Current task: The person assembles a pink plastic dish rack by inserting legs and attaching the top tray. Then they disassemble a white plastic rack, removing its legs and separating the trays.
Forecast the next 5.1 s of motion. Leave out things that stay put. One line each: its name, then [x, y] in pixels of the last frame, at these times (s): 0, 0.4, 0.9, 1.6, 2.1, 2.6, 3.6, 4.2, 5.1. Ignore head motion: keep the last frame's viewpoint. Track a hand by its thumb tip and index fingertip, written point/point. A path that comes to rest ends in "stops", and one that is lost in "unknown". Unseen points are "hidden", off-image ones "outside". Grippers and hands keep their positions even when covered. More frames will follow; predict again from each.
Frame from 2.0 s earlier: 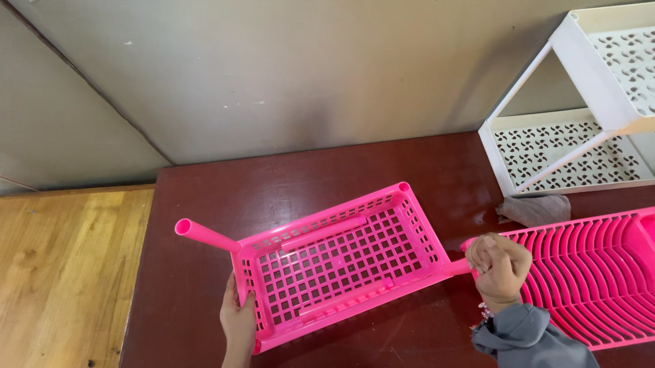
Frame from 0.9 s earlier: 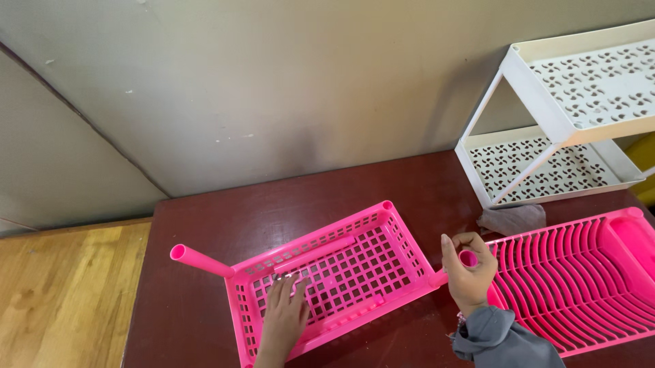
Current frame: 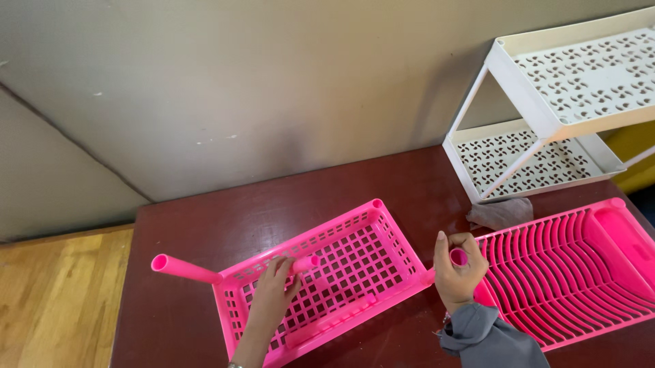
pink lattice basket tray: [319, 282] [319, 283] [312, 281] [315, 279] [326, 284] [325, 283] [319, 286] [319, 292] [303, 302]
pink tube leg: [446, 266] [442, 279] [435, 292] [447, 290] [454, 280] [459, 279] [442, 277] [446, 293] [410, 367]
pink tube leg: [299, 266] [215, 294] outside outside outside outside outside outside outside
left hand: [299, 278]/[293, 259] [225, 306]/[190, 281] outside/[187, 340] [210, 367]/[218, 358] [211, 364]/[219, 357] [220, 364]/[221, 358] outside [208, 357]/[210, 361] [197, 332]/[207, 350]
right hand: [441, 234]/[444, 246] [440, 227]/[444, 241] [430, 225]/[435, 234] [421, 225]/[429, 233] [418, 227]/[426, 232] [420, 228]/[427, 235] [425, 234]/[431, 244] [430, 233]/[434, 238] [336, 333]/[346, 296]

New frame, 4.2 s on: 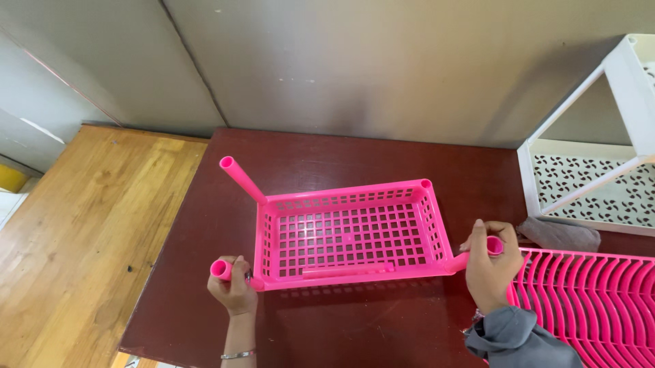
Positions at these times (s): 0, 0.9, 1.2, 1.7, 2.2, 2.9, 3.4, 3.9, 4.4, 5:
pink lattice basket tray: [348, 237] [332, 238] [335, 235] [336, 228] [340, 217] [347, 212] [360, 210] [349, 211] [358, 209] [353, 206]
pink tube leg: [474, 256] [418, 291] stops
pink tube leg: [233, 275] [226, 253] [230, 247] [226, 220] [231, 188] [266, 130] stops
pink tube leg: [348, 270] [348, 270] [343, 267] [364, 204] [462, 203] [421, 234] [417, 249] [497, 241] [468, 257] [460, 252]
left hand: [240, 259]/[240, 264] [238, 235]/[241, 252] [244, 230]/[245, 246] [237, 205]/[238, 223] [238, 168]/[230, 175] [345, 268]/[338, 268] [348, 247]/[346, 255] [325, 237]/[305, 231] [385, 270]/[384, 230] [379, 292]/[382, 239]
right hand: [476, 219]/[478, 225] [350, 288]/[369, 262] [347, 289]/[369, 261] [361, 227]/[375, 227] [432, 200]/[439, 183] [404, 242]/[400, 220] [394, 255]/[392, 241] [476, 241]/[483, 230] [450, 263]/[457, 257] [438, 258]/[454, 261]

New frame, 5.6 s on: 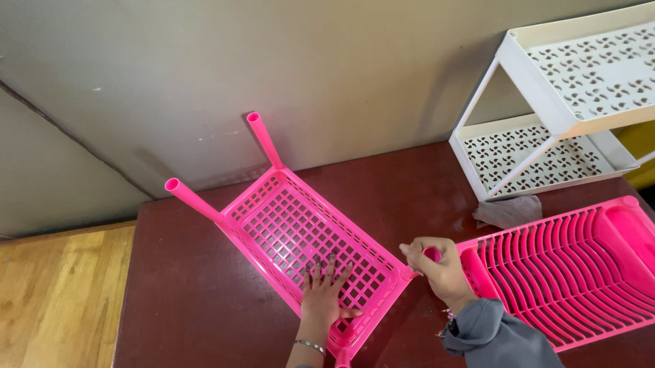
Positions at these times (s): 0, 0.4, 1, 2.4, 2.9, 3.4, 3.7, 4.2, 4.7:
pink lattice basket tray: [312, 254] [309, 251] [314, 253] [329, 284] [328, 280] [328, 274] [351, 279] [379, 296] [379, 296]
pink tube leg: [196, 202] [196, 202] [196, 202] [196, 202] [196, 202] [196, 202] [196, 202] [196, 202] [277, 340]
pink tube leg: [426, 259] [426, 263] [426, 258] [473, 224] stops
pink slotted dish rack tray: [558, 274] [558, 274] [558, 274] [565, 268] [603, 268] outside outside [521, 267] [417, 247]
left hand: [363, 320]/[349, 265] [363, 318]/[349, 264] [364, 314]/[351, 260] [414, 345]/[403, 328] [396, 331]/[393, 310] [402, 323]/[407, 305] [444, 324]/[444, 306] [391, 351]/[391, 337] [290, 340]/[272, 336]
right hand: [404, 249]/[418, 268] [417, 251]/[420, 269] [411, 246]/[414, 258] [588, 336]/[576, 293] [614, 318]/[603, 308] outside outside [559, 340]/[547, 323] [459, 312]/[439, 295]

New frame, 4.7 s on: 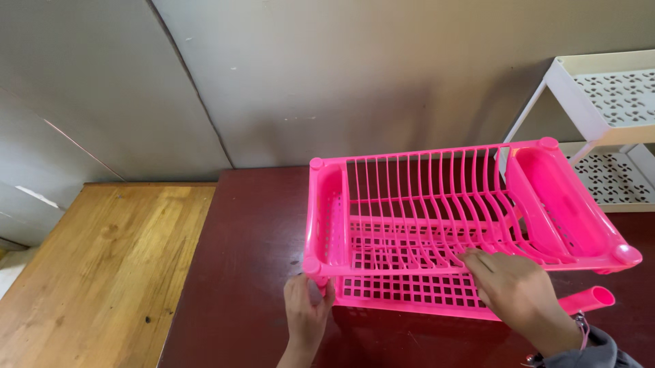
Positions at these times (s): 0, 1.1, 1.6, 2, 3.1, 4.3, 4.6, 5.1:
pink tube leg: [578, 302] [578, 302] [578, 302] [578, 302] [572, 318] hidden hidden hidden
pink tube leg: [319, 283] [329, 299] stops
pink slotted dish rack tray: [450, 213] [442, 223] [453, 219] [452, 213] [505, 252] [518, 240] [466, 236] [461, 231]
left hand: [331, 282]/[318, 274] [320, 216]/[318, 189] [337, 215]/[323, 186] [333, 214]/[335, 193] [560, 305]/[576, 281] [572, 218]/[558, 191] [536, 181]/[509, 160] [529, 182]/[516, 171]
right hand: [480, 274]/[464, 255] [492, 294]/[470, 265] [496, 297]/[471, 261] [491, 289]/[475, 254] [581, 332]/[590, 302] [603, 253]/[591, 212] [561, 238]/[562, 185] [574, 197]/[564, 170]

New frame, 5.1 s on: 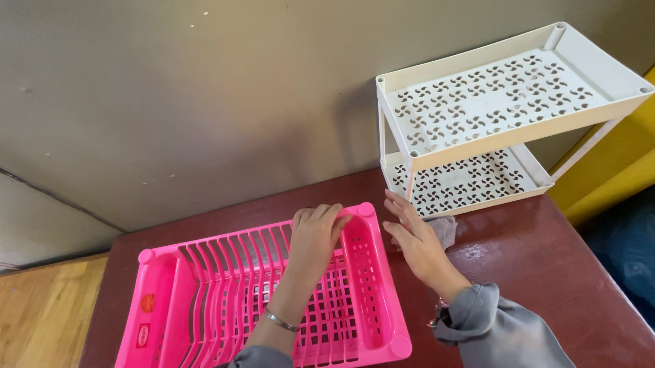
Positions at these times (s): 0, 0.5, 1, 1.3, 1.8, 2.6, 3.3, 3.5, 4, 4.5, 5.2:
pink slotted dish rack tray: [261, 296] [257, 300] [253, 310] [276, 303] [260, 305] [261, 304] [281, 297] [290, 297] [294, 297] [261, 304] [272, 288]
left hand: [347, 218]/[339, 206] [346, 218]/[338, 205] [345, 223]/[333, 190] [187, 259]/[162, 230] [100, 325]/[92, 314] [145, 317]/[129, 290] [160, 234]/[177, 244] [162, 241]/[182, 245] [170, 242]/[179, 229] [150, 256]/[128, 227] [161, 325]/[156, 295]
right hand: [390, 225]/[389, 193] [339, 249]/[372, 201] [342, 272]/[387, 226] [358, 270]/[397, 222] [342, 273]/[378, 223] [338, 284]/[373, 227] [362, 176]/[367, 189] [366, 186]/[374, 198] [375, 180]/[387, 200] [353, 211]/[378, 180] [407, 275]/[434, 241]

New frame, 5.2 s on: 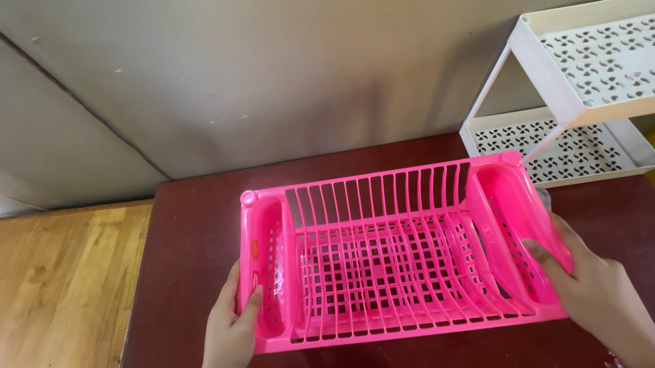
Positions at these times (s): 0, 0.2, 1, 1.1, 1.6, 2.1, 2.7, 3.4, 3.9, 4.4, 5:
pink lattice basket tray: [384, 274] [380, 256] [386, 198] [382, 196] [383, 194] [395, 187] [395, 187] [395, 187] [395, 187] hidden hidden
pink slotted dish rack tray: [394, 254] [390, 225] [392, 140] [390, 138] [389, 137] [400, 124] [400, 124] [400, 124] [400, 124] hidden hidden
left hand: [259, 286]/[247, 253] [263, 258]/[255, 229] [287, 176]/[279, 152] [288, 175]/[280, 151] [287, 174]/[277, 148] [308, 166]/[299, 153] [343, 204]/[334, 170] [477, 268]/[490, 239] outside outside outside
right hand: [535, 251]/[556, 218] [530, 221]/[541, 195] [532, 141]/[547, 122] [532, 133]/[546, 117] [540, 128]/[550, 118] [517, 139]/[535, 107] [488, 204]/[514, 159] outside outside outside outside

